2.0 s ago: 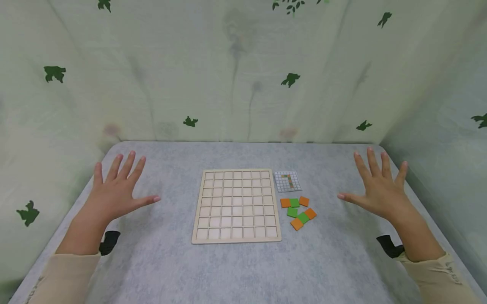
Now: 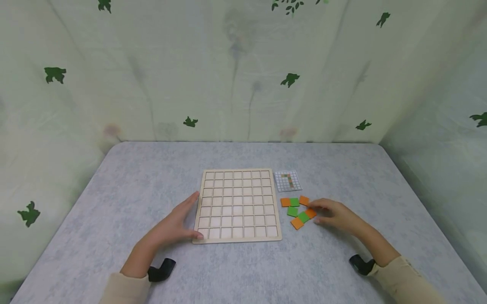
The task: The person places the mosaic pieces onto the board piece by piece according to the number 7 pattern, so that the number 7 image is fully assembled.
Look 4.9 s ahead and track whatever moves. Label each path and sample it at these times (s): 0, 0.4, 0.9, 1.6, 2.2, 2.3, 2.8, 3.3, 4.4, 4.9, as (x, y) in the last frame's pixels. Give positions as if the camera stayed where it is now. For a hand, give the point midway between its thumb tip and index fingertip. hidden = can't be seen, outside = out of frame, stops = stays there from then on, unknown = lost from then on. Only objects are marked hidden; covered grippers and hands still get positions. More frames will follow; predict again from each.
orange square tile: (310, 214) (313, 217) (303, 191) (238, 171) (229, 180) stops
green square tile: (294, 203) (294, 203) (294, 203) (294, 203) (294, 203) (294, 203) (294, 203) hidden (294, 202) (288, 188)
right hand: (303, 214) (304, 217) (294, 192) (231, 172) (221, 181) (220, 182) (220, 180) (245, 170) (287, 202) (280, 189)

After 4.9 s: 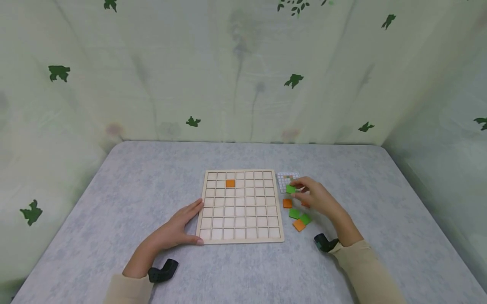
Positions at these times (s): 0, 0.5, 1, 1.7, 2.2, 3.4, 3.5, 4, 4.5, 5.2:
green square tile: (291, 189) (252, 170) (242, 179) (240, 184) stops
orange square tile: (305, 203) (305, 203) (305, 203) (305, 203) hidden (306, 202) (306, 202) (295, 188) (254, 172) (250, 183)
right hand: (283, 190) (246, 171) (235, 179) (232, 183) (244, 172) (298, 202) (298, 202) (286, 188) (247, 173) (241, 182)

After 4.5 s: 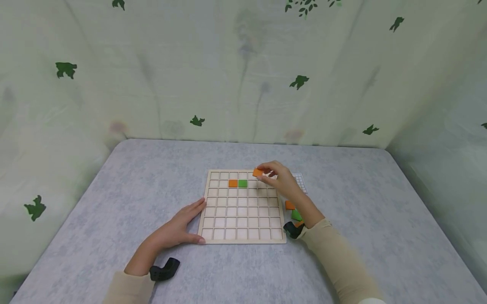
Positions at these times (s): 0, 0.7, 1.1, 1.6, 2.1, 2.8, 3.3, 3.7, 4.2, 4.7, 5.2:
orange square tile: (258, 172) (253, 184) stops
green square tile: (296, 215) (296, 215) (296, 215) (296, 215) (296, 215) (298, 212) (284, 194) (256, 182) (252, 192) stops
right hand: (251, 173) (244, 183) (245, 182) (265, 179) (285, 203) (289, 211) (275, 194) (248, 183) (244, 192) (258, 182) (281, 199)

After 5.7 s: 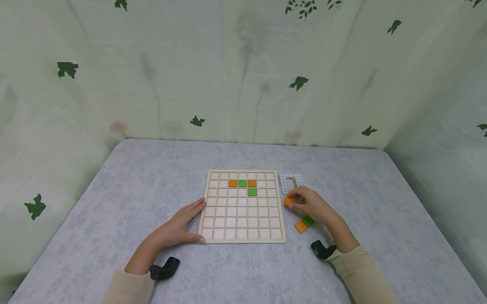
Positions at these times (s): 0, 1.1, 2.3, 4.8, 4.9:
orange square tile: (289, 201) (254, 201) stops
right hand: (280, 201) (245, 201) (294, 208) (253, 205) (260, 205)

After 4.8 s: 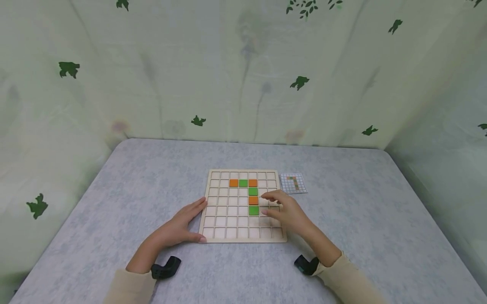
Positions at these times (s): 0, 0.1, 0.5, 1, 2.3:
orange square tile: (302, 227) (302, 227) (302, 227) (300, 226) (254, 222)
right hand: (254, 204) (261, 204) (285, 215) (290, 228) (245, 221)

